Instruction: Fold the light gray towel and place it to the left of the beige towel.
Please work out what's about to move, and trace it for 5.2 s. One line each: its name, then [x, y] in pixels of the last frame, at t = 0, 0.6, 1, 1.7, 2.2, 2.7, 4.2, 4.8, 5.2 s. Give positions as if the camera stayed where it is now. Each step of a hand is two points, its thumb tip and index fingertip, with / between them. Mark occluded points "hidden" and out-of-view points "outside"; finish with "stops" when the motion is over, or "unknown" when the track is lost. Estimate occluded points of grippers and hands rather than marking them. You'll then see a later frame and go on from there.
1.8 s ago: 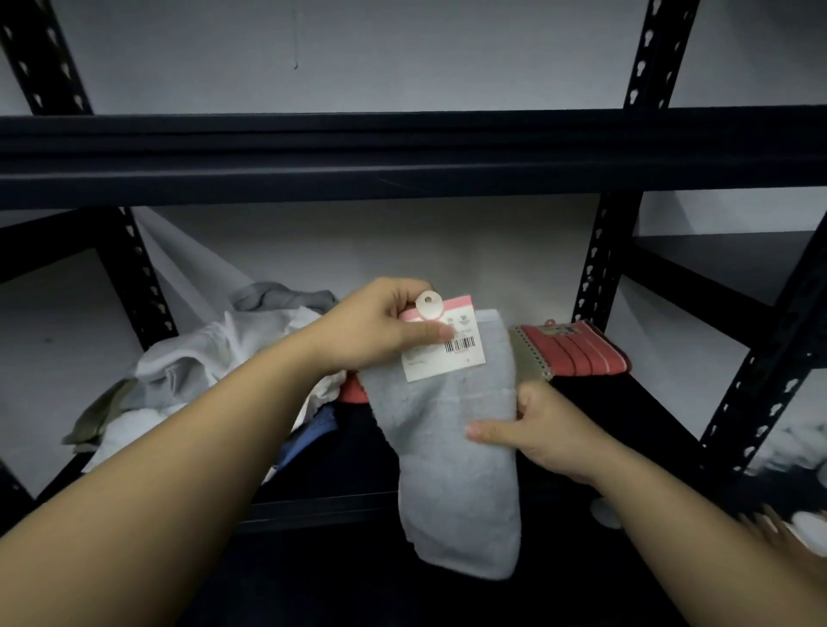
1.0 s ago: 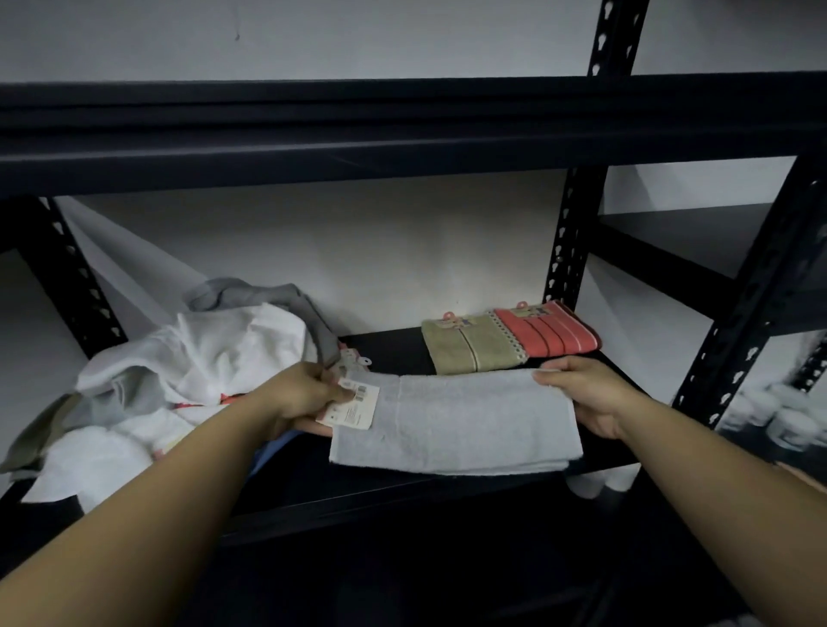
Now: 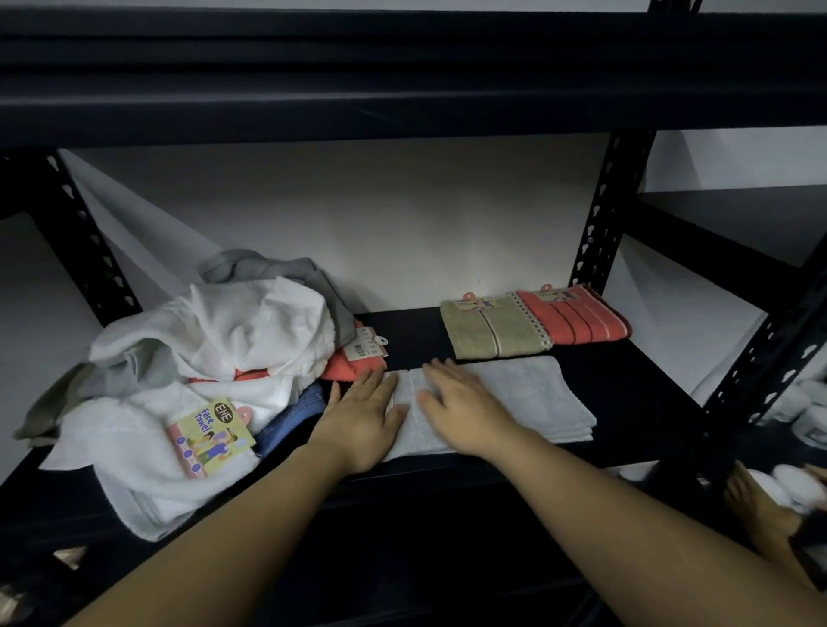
light gray towel: [498, 394] [469, 409] [466, 405] [467, 398] [463, 398] [460, 397] [466, 410] [452, 412] [459, 410]
left hand: [403, 401]/[392, 368] [401, 401]/[391, 369] [506, 409]/[502, 399] [580, 427]/[563, 425] [580, 427]/[561, 425] [564, 422]/[578, 423] [357, 446]/[366, 436] [382, 388]/[392, 376] [397, 400]/[393, 370]
right hand: [422, 388]/[427, 359] [528, 398]/[534, 363] [588, 419]/[586, 402] [591, 437]/[578, 406] [585, 434]/[576, 405] [587, 435]/[576, 407] [577, 428]/[580, 407] [461, 383]/[463, 366] [468, 400]/[483, 365]

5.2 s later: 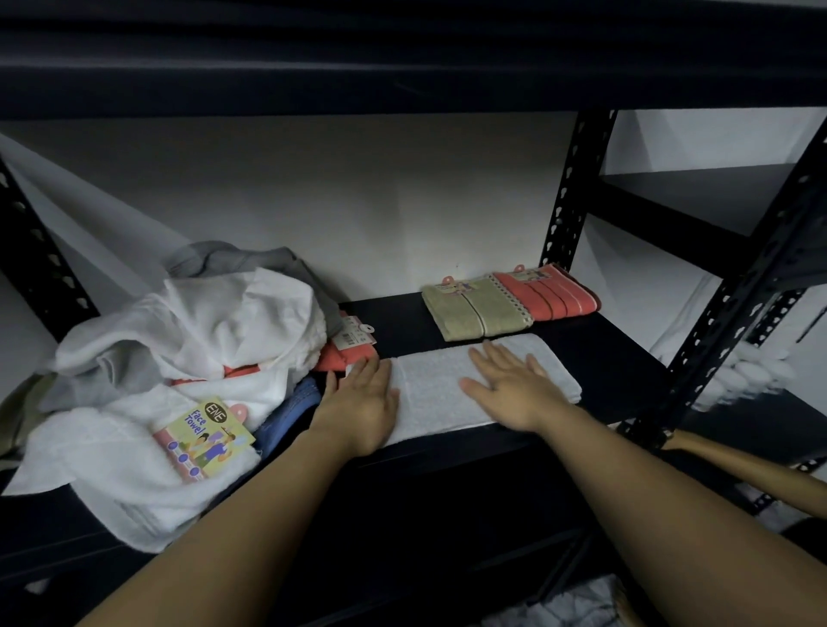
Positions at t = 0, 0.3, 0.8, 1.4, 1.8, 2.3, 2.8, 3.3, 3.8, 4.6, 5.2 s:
light gray towel: [455, 389] [463, 388] [467, 385] [522, 373] [538, 364] [479, 391] [456, 398] [456, 384] [451, 386] [475, 379] [513, 374]
left hand: [394, 385]/[385, 356] [395, 385]/[385, 356] [410, 389]/[390, 353] [492, 399]/[495, 375] [510, 390]/[509, 365] [425, 425]/[414, 381] [427, 421]/[412, 378] [428, 422]/[410, 373] [428, 423]/[407, 369] [394, 411]/[405, 369] [460, 386]/[439, 383]
right hand: [464, 379]/[472, 345] [516, 355]/[532, 334] [531, 350]/[545, 356] [556, 323]/[566, 298] [555, 302]/[548, 279] [444, 363]/[432, 351] [408, 389]/[408, 355] [462, 379]/[475, 344] [444, 368]/[461, 335] [417, 457]/[427, 371] [502, 352]/[494, 352]

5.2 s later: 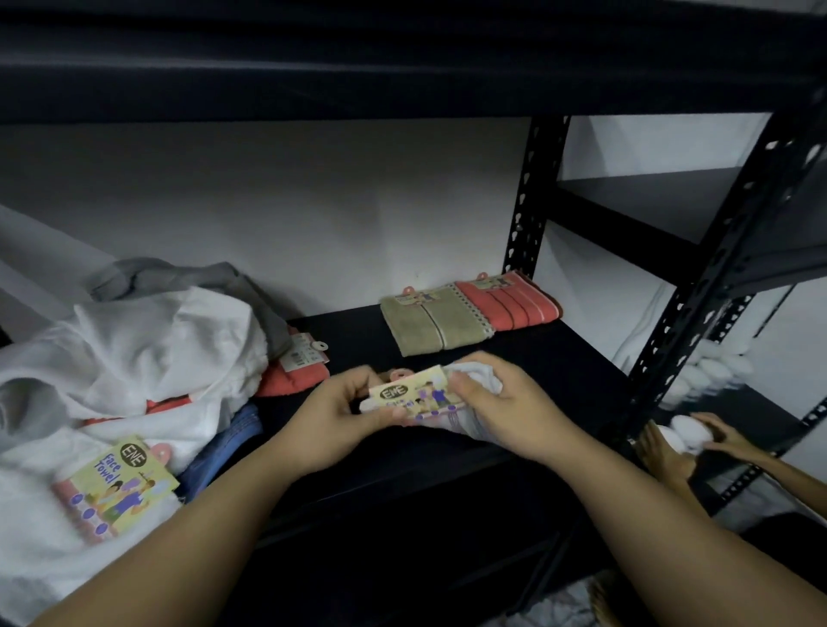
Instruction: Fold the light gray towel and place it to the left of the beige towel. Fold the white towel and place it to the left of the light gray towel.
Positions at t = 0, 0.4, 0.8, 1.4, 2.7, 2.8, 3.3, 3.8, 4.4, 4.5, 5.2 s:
light gray towel: [459, 401] [574, 370] [595, 357] [607, 354] [596, 372] stops
white quilted towel: [174, 343] [174, 343] [174, 343] [174, 343] [174, 343] [174, 343] [206, 355] [338, 393] [363, 410] [369, 414] [399, 373]
left hand: [408, 413]/[387, 409] [478, 341]/[477, 347] [513, 360]/[504, 355] [552, 396]/[524, 353] [343, 382]/[327, 358] [295, 360]/[273, 336] [227, 341]/[213, 328] [387, 403]/[385, 389] [392, 410]/[371, 380] [393, 402]/[372, 376] [389, 280]/[354, 241]
right hand: [452, 373]/[444, 373] [532, 330]/[526, 337] [567, 321]/[571, 324] [539, 331]/[573, 328] [394, 394]/[404, 365] [392, 393]/[405, 365] [396, 393]/[407, 365] [433, 352]/[421, 358] [419, 366]/[414, 386] [425, 356]/[419, 383] [419, 293]/[423, 303]

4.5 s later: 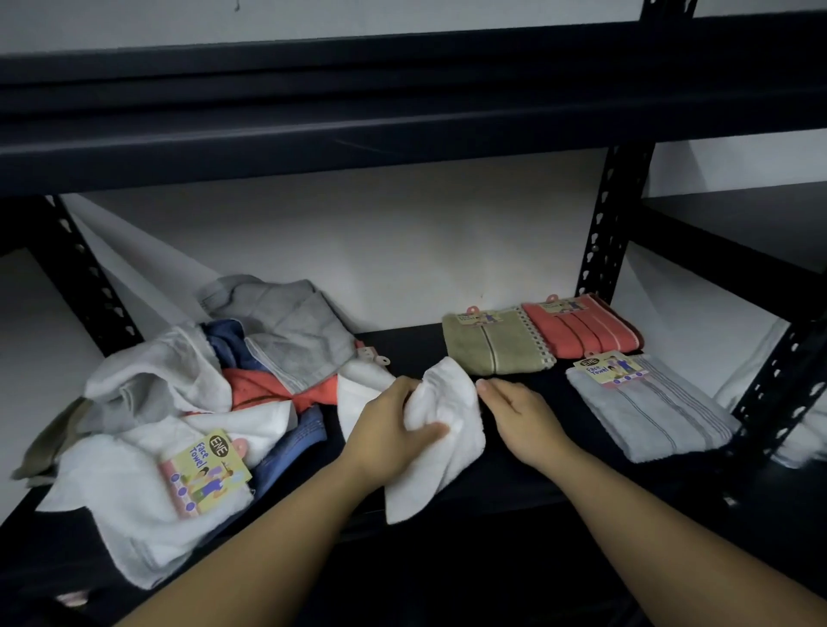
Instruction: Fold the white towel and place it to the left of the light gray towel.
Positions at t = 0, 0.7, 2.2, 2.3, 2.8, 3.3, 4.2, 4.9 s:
white quilted towel: [424, 433] [451, 394] [506, 447] [497, 448] [466, 440] [435, 447] [459, 367] [465, 436]
left hand: [446, 424]/[428, 396] [441, 308]/[413, 268] [486, 348]/[485, 329] [495, 337]/[478, 340] [475, 321]/[461, 328] [436, 352]/[454, 339] [333, 315]/[322, 323] [351, 487]/[355, 451]
right hand: [482, 381]/[475, 408] [473, 320]/[477, 330] [510, 328]/[505, 322] [502, 352]/[499, 336] [497, 415]/[488, 382] [478, 457]/[463, 435] [590, 344]/[597, 347] [592, 454]/[588, 443]

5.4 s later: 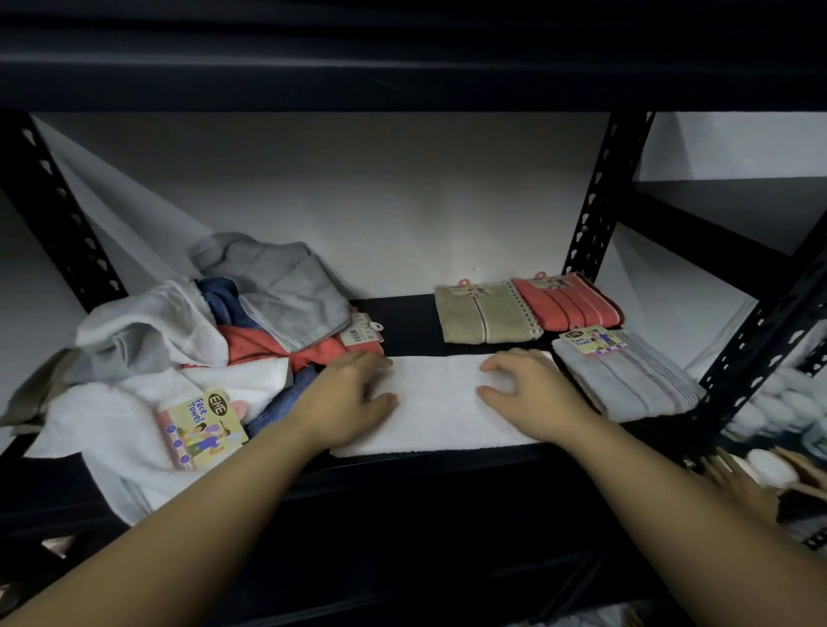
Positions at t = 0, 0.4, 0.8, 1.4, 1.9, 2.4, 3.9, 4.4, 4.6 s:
white quilted towel: [439, 405] [452, 404] [455, 406] [454, 409] [450, 408] [446, 408] [443, 408] [455, 405] [456, 404]
left hand: [393, 397]/[388, 365] [405, 397]/[389, 359] [405, 399]/[389, 359] [348, 372]/[338, 371] [343, 363]/[334, 365] [332, 374]/[326, 378] [398, 394]/[367, 359] [403, 389]/[386, 361] [431, 417]/[432, 396]
right hand: [479, 390]/[481, 372] [430, 402]/[434, 363] [504, 382]/[520, 349] [546, 359]/[539, 363] [530, 345]/[528, 348] [529, 348]/[531, 345] [474, 376]/[494, 343] [524, 369]/[550, 371] [526, 374]/[548, 377]

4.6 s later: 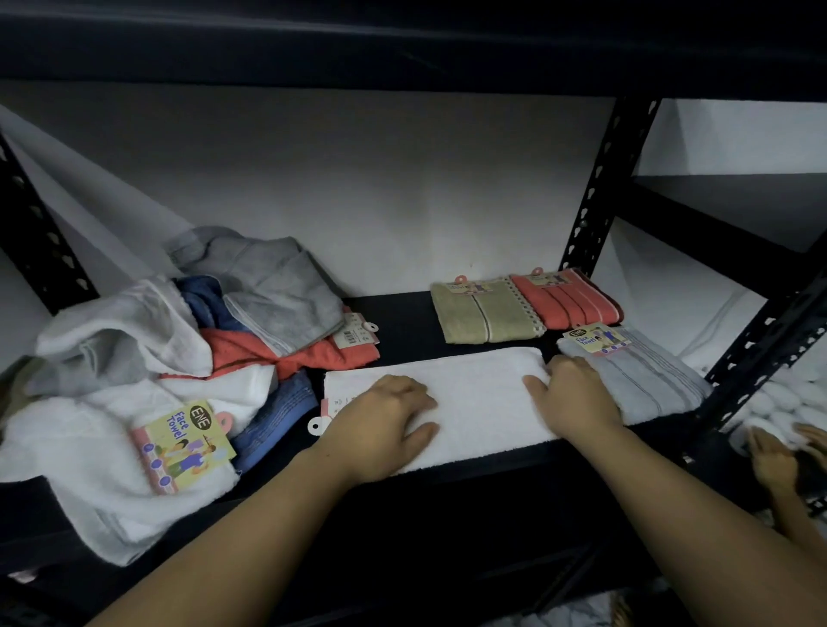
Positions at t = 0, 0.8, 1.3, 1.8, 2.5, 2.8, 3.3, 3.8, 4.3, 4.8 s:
white quilted towel: [459, 407] [514, 405] [457, 419] [446, 418] [442, 414] [445, 413] [451, 412] [458, 412] [506, 405] [521, 403]
left hand: [436, 424]/[434, 401] [498, 420]/[514, 391] [400, 441]/[397, 388] [402, 440]/[387, 371] [406, 432]/[391, 373] [409, 439]/[393, 369] [366, 390]/[372, 359] [359, 416]/[401, 381] [455, 368]/[463, 360] [469, 380]/[446, 344]
right hand: [530, 374]/[550, 377] [558, 331]/[552, 313] [428, 377]/[422, 364] [392, 401]/[394, 382] [436, 401]/[455, 355] [444, 393]/[464, 352] [379, 415]/[391, 368] [433, 468]/[412, 411] [536, 347]/[522, 359] [559, 356]/[563, 338]

